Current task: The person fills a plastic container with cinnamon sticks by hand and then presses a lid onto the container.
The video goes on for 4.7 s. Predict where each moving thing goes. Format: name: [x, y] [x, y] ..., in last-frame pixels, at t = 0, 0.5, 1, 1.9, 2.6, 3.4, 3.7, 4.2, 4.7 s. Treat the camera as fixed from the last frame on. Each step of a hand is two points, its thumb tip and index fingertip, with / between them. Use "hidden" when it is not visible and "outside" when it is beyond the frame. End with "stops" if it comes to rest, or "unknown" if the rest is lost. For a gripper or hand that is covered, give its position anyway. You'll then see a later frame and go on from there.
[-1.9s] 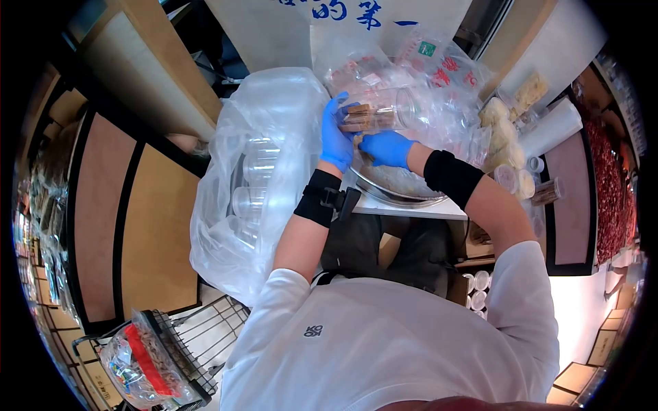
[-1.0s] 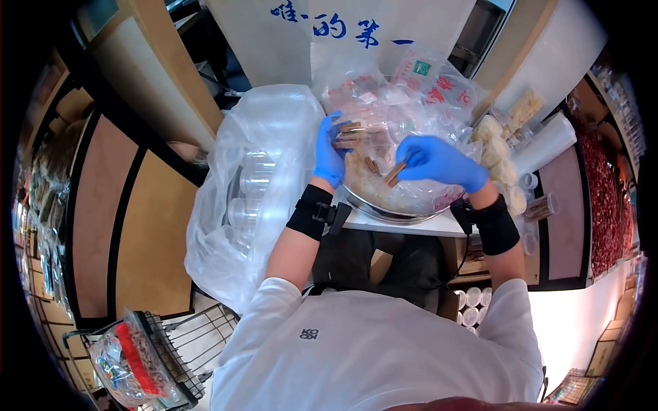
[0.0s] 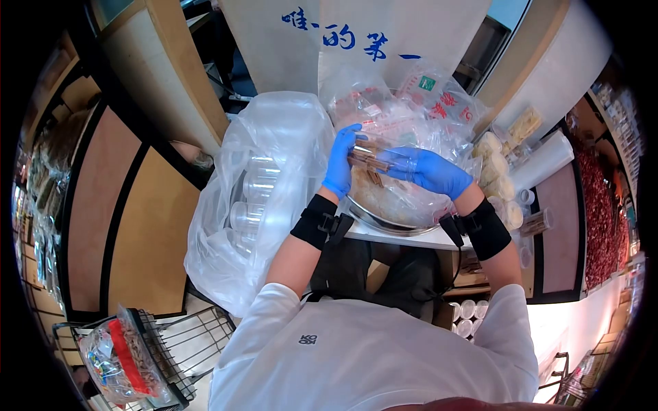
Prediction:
clear plastic jar: [382, 159] [381, 154] [383, 153] [386, 156] [388, 159] [385, 164] [388, 167] [362, 135] [369, 141]
left hand: [350, 133]/[360, 125] [347, 133]/[357, 125] [349, 132]/[357, 125] [354, 133]/[361, 126] [357, 135]/[364, 127] [358, 135]/[367, 127] [361, 139]/[368, 131] [326, 130]/[327, 121] [332, 132]/[333, 122]
right hand: [398, 165]/[384, 153] [411, 154]/[396, 147] [413, 164]/[411, 150] [404, 169]/[402, 161] [402, 165]/[395, 154] [397, 177]/[387, 157] [397, 178]/[385, 160] [399, 150]/[395, 155] [372, 175]/[377, 172]

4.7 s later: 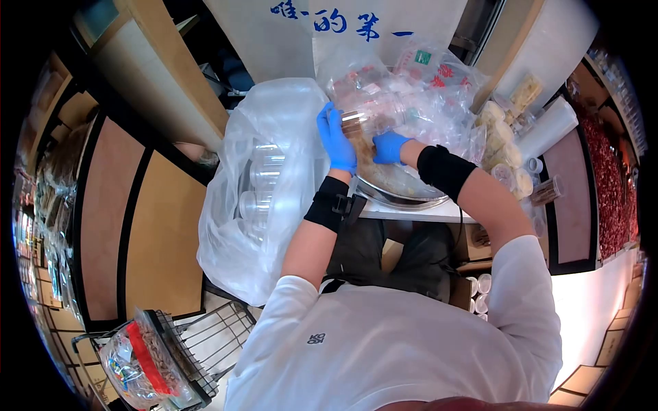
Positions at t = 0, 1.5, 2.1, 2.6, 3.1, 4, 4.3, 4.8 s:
clear plastic jar: [370, 117] [423, 164] [423, 177] [422, 181] [421, 187] stops
left hand: [331, 111]/[332, 102] [392, 134]/[402, 119] [404, 140]/[418, 137] [410, 145]/[422, 144] stops
right hand: [377, 152]/[382, 149] [438, 178]/[435, 159] [439, 200]/[439, 182] [433, 203]/[433, 177] [435, 203]/[433, 180] [432, 201]/[430, 179] [436, 200]/[433, 180] [429, 205]/[429, 183]

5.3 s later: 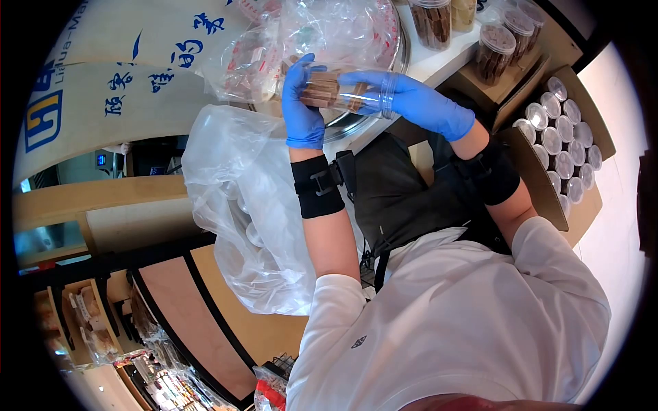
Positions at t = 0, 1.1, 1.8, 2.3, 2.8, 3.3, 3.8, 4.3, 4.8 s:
clear plastic jar: [349, 91] [349, 91] [346, 95] [348, 94] [349, 102] [319, 82] [276, 79] [260, 84] [256, 87]
crumpled clear plastic bag with red print: [323, 36] [323, 36] [323, 36] [323, 36] [323, 36] [323, 36] [319, 47] [290, 62] [223, 110]
left hand: [298, 69]/[310, 55] [298, 70]/[306, 56] [298, 71]/[309, 57] [298, 70]/[310, 57] [300, 70]/[316, 55] [264, 74]/[278, 55] [228, 112]/[236, 91] [222, 125]/[231, 102] [224, 123]/[230, 102]
right hand: [366, 102]/[344, 79] [364, 97]/[345, 86] [365, 102]/[341, 92] [366, 104]/[343, 99] [372, 132]/[333, 99] [350, 80]/[327, 78] [355, 53]/[350, 34] [347, 61]/[345, 60] [310, 96]/[309, 91]

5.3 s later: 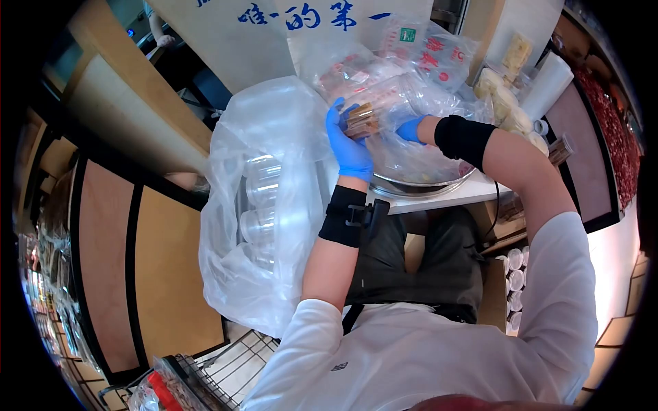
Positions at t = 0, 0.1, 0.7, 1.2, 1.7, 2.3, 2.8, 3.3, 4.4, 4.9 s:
clear plastic jar: [380, 110] [381, 110] [386, 112] [392, 116] [398, 122] [402, 126] [412, 132] [413, 132] [407, 133] [407, 139]
small bunch of cinnamon sticks: hidden hidden hidden [446, 108] [441, 122] [431, 127] [417, 134] [408, 137] hidden hidden
left hand: [332, 110]/[344, 98] [332, 110]/[344, 99] [335, 109]/[345, 97] [338, 107]/[349, 95] [348, 107]/[360, 94] [356, 106]/[366, 94] [369, 105]/[377, 95] [372, 106]/[385, 97] [367, 108]/[382, 98] [364, 107]/[380, 98]
right hand: [397, 135]/[401, 135] [391, 128]/[394, 129] [407, 131]/[405, 128] [447, 120]/[443, 105] [440, 123]/[427, 108] [442, 128]/[431, 119] [463, 140]/[422, 117] [458, 143]/[416, 122] [445, 141]/[415, 127] [441, 181]/[416, 137]

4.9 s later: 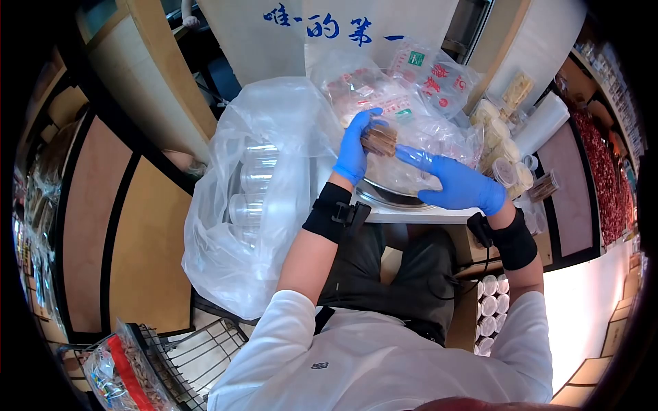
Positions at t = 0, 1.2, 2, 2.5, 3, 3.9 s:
clear plastic jar: [398, 149] [386, 132] [367, 112] [371, 113] [372, 116] [374, 118]
left hand: [363, 114]/[379, 109] [344, 108]/[361, 101] [320, 112]/[337, 103] [323, 112]/[340, 103] [325, 111]/[342, 102] [328, 110]/[343, 102]
right hand: [423, 187]/[405, 144] [434, 169]/[426, 143] [391, 136]/[388, 130] [385, 128]/[387, 126] [394, 141]/[395, 139] [402, 138]/[401, 136]

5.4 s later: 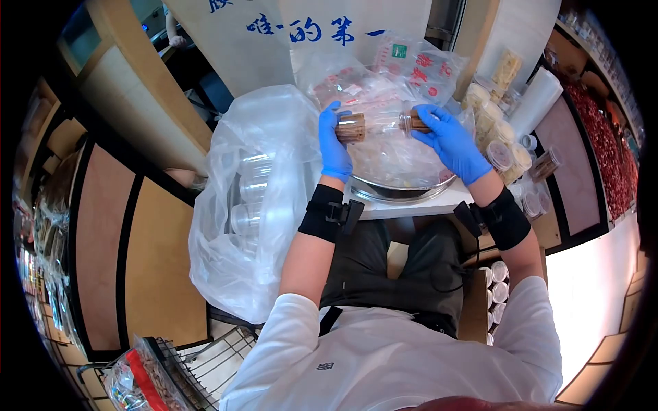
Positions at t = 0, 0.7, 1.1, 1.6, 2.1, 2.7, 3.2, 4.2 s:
clear plastic jar: [374, 124] [394, 148] [396, 151] [398, 154] [397, 153] [391, 145] [384, 145] [390, 159]
small bunch of cinnamon sticks: [417, 121] [401, 147] [403, 153] [404, 154] [399, 154] [389, 146] [379, 151] hidden
left hand: [330, 112]/[339, 100] [351, 122]/[359, 110] [361, 122]/[368, 112] [367, 122]/[374, 116] [360, 120]/[375, 114] [361, 113]/[374, 117] [353, 116]/[363, 115] [369, 120]/[366, 130]
right hand: [424, 107]/[415, 108] [425, 138]/[402, 132] [421, 145]/[402, 142] [416, 148]/[403, 145] [425, 153]/[400, 141] [403, 156]/[392, 133] [399, 165]/[385, 147] [410, 168]/[399, 154]

